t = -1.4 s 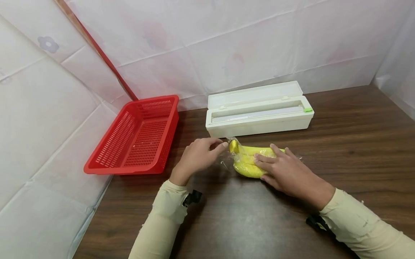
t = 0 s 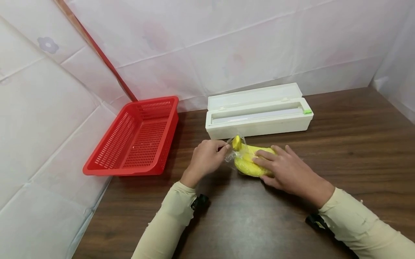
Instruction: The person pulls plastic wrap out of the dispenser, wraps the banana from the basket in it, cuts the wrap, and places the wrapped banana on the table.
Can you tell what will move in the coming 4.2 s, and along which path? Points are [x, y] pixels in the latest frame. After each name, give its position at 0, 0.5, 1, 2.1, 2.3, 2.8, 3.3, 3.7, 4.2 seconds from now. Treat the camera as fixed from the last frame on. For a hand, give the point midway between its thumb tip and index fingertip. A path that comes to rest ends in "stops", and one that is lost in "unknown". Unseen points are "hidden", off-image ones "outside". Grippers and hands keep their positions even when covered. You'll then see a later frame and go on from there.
left hand: [221, 152] [222, 151] [219, 143] [225, 144] [227, 148] [229, 154] [227, 153] [230, 152] [224, 146]

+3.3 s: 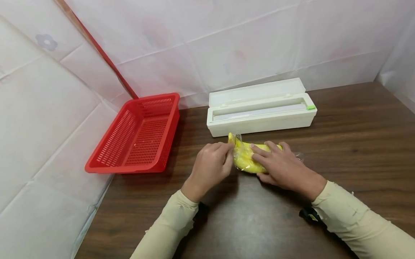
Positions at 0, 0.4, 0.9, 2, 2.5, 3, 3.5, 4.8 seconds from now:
left hand: [228, 150] [231, 149] [226, 144] [225, 149] stops

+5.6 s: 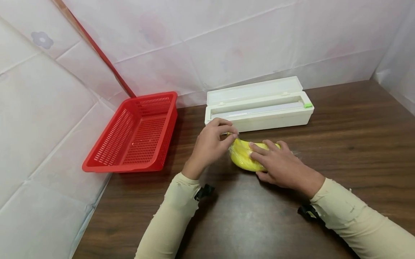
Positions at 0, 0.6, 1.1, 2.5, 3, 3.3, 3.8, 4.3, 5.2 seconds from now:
left hand: [231, 136] [223, 142] [219, 141] [218, 139] [224, 135] [232, 141] [230, 140] [224, 130] [267, 163]
right hand: [248, 165] [249, 166] [249, 166] [249, 166] [251, 161] [251, 158] [267, 142] [284, 133] [286, 138]

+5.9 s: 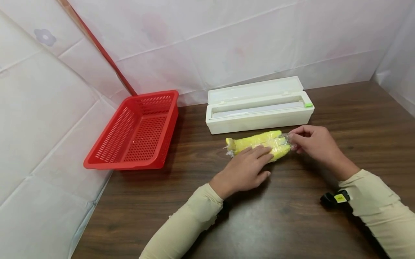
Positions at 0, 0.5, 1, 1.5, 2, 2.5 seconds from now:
right hand: [285, 136] [282, 136] [281, 137] [277, 146] stops

